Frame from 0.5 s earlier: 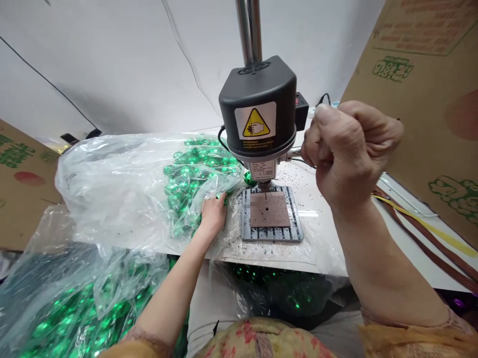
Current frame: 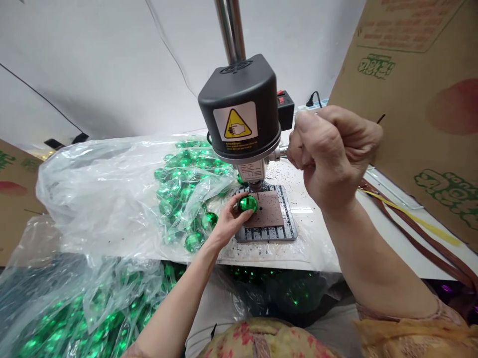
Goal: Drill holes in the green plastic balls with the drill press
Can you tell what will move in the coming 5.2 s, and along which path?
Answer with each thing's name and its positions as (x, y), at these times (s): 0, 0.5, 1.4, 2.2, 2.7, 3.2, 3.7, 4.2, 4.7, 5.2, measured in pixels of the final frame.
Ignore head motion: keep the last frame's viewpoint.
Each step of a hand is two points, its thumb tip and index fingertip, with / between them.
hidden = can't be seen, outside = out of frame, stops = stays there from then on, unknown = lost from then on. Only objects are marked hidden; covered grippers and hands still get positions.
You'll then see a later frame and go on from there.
drill press feed lever: (291, 148) (294, 146) (289, 156) (290, 160) (287, 153) (289, 160) (287, 156) (286, 151) stops
shiny green plastic ball: (249, 205) (260, 202) (258, 204) (257, 204) (256, 203) (256, 203) (255, 205) (237, 241) hidden hidden
left hand: (251, 207)/(249, 194) (261, 210)/(253, 193) (266, 212)/(258, 196) (267, 212)/(258, 195) (267, 212)/(258, 195) (266, 212)/(258, 196) (267, 212)/(257, 195) (266, 250)/(266, 235) (232, 246)/(243, 236) (214, 217)/(215, 205)
right hand: (294, 115)/(315, 164) (294, 114)/(314, 164) (294, 150)/(321, 187) (287, 180)/(320, 201) (289, 138)/(317, 179) (287, 182)/(322, 204) (291, 150)/(317, 188) (296, 101)/(318, 148) (293, 99)/(317, 150) (293, 101)/(313, 150)

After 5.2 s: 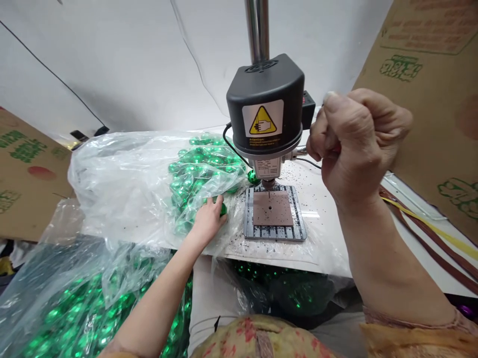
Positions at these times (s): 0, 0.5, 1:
shiny green plastic ball: (220, 209) (252, 198) (264, 201)
left hand: (223, 212)/(224, 200) (250, 195)/(245, 186) (265, 204)/(262, 192)

